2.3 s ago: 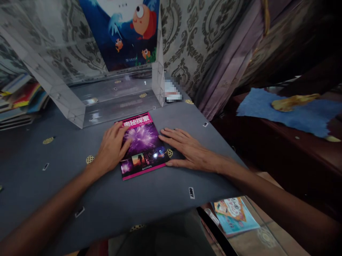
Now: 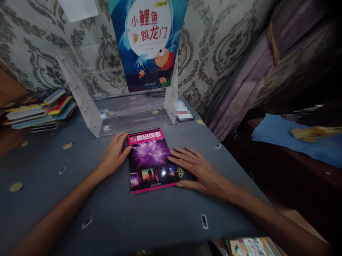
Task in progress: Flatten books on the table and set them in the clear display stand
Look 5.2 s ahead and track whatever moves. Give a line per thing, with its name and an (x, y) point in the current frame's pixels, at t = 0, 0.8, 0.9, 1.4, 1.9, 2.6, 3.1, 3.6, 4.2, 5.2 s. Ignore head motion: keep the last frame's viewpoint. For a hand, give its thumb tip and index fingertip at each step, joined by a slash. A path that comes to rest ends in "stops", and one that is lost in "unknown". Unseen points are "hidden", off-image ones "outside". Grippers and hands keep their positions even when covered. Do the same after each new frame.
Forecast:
left hand: (130, 146)/(130, 134) (131, 148)/(132, 138) (131, 148)/(132, 139) (131, 149)/(132, 138) (133, 151)/(134, 140) (132, 150)/(134, 139) (132, 151)/(132, 140) (132, 150)/(132, 140) (132, 150)/(133, 140) (132, 151)/(135, 141)
right hand: (175, 184)/(165, 158) (185, 195)/(175, 191) (187, 198)/(176, 196) (185, 197)/(177, 198) (180, 181)/(169, 174) (158, 138)/(153, 134) (159, 139)/(154, 134) (158, 146)/(154, 136) (162, 160)/(155, 135) (162, 152)/(156, 137)

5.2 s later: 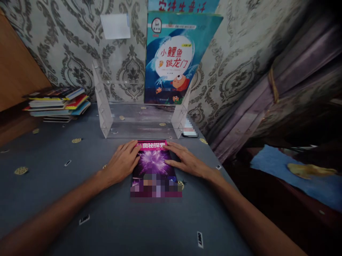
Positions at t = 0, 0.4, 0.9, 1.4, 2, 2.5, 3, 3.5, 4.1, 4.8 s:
left hand: (137, 155)/(140, 147) (136, 153)/(137, 146) (137, 154)/(138, 146) (137, 154)/(138, 146) (136, 154)/(139, 145) (136, 149)/(137, 138) (129, 138)/(141, 142) (133, 139)/(142, 143) (136, 141)/(143, 143) (130, 139)/(142, 143)
right hand: (165, 162)/(161, 146) (163, 160)/(160, 146) (161, 145)/(163, 141) (162, 141)/(168, 140) (163, 153)/(160, 148) (163, 151)/(160, 145) (159, 153)/(155, 149) (161, 150)/(158, 147) (165, 149)/(160, 147) (166, 160)/(157, 150)

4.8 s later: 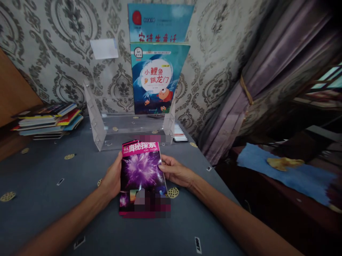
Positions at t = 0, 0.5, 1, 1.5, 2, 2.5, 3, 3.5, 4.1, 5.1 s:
pink and purple book: (142, 176) (143, 177) (146, 151) (144, 150) (145, 152) (147, 153) (147, 141) (149, 97) (162, 97) (157, 106)
left hand: (124, 150)/(136, 153) (126, 149)/(137, 153) (139, 139)/(134, 132) (143, 151)/(142, 149) (142, 157)/(143, 147) (132, 164)/(143, 155) (130, 151)/(135, 147) (130, 101)/(128, 86) (140, 103)/(142, 95) (139, 108)/(140, 107)
right hand: (158, 168)/(150, 159) (159, 168)/(153, 166) (164, 149)/(157, 147) (157, 157)/(152, 152) (159, 157)/(155, 156) (167, 152)/(164, 158) (170, 130)/(164, 141) (174, 95)/(164, 102) (182, 93)/(171, 92) (174, 106)/(169, 102)

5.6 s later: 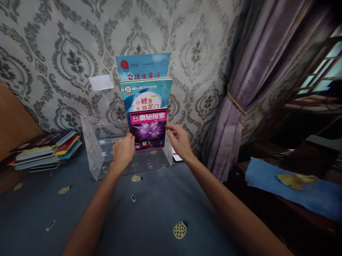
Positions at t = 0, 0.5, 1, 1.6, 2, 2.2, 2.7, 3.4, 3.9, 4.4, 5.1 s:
left hand: (133, 137)/(131, 140) (136, 138)/(134, 142) (136, 137)/(134, 140) (136, 137)/(135, 142) (136, 137)/(135, 143) (136, 137)/(135, 143) (135, 136)/(134, 143) (132, 134)/(133, 139) (98, 133)/(102, 137) (61, 146)/(52, 139) (55, 149)/(54, 146)
right hand: (169, 130)/(163, 127) (172, 129)/(165, 125) (168, 131)/(163, 124) (168, 132)/(163, 120) (169, 131)/(166, 122) (168, 133)/(164, 121) (168, 133)/(164, 122) (172, 127)/(167, 125) (130, 178)/(126, 180) (126, 193)/(122, 196) (126, 192)/(122, 195)

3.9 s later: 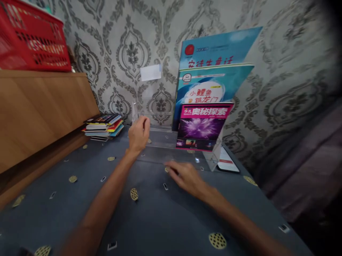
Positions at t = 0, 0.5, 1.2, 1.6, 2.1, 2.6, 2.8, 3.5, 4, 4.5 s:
black book with colorful pictures: (102, 119) (102, 119) (103, 119) (102, 127) (102, 139) (102, 152) (104, 160) (107, 168) (115, 181) (140, 220)
left hand: (147, 119)/(149, 124) (113, 125)/(108, 118) (109, 126)/(108, 124) (106, 136)/(109, 124) (103, 151)/(108, 139) (103, 160)/(111, 151) (103, 170)/(112, 161) (103, 160)/(102, 154) (112, 173)/(110, 164) (142, 199)/(147, 187)
right hand: (169, 168)/(164, 169) (162, 180)/(157, 181) (162, 180)/(156, 180) (162, 180)/(156, 180) (161, 180)/(156, 180) (162, 180)/(156, 180) (161, 180)/(156, 181) (162, 180)/(157, 180) (174, 179)/(169, 177) (189, 185)/(183, 183)

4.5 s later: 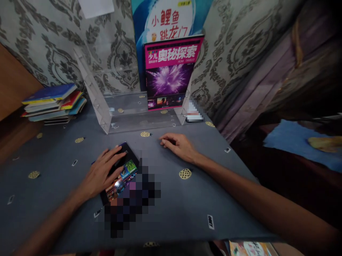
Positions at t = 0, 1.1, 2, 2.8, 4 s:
black book with colorful pictures: (123, 183) (193, 173) stops
left hand: (122, 167)/(125, 155) (187, 158)/(187, 153) (187, 174)/(189, 165) (183, 171)/(187, 163) (199, 196)/(220, 197)
right hand: (163, 141)/(158, 141) (191, 128)/(185, 128) (167, 156)/(157, 149) (200, 141)/(192, 138) (200, 140)/(193, 136)

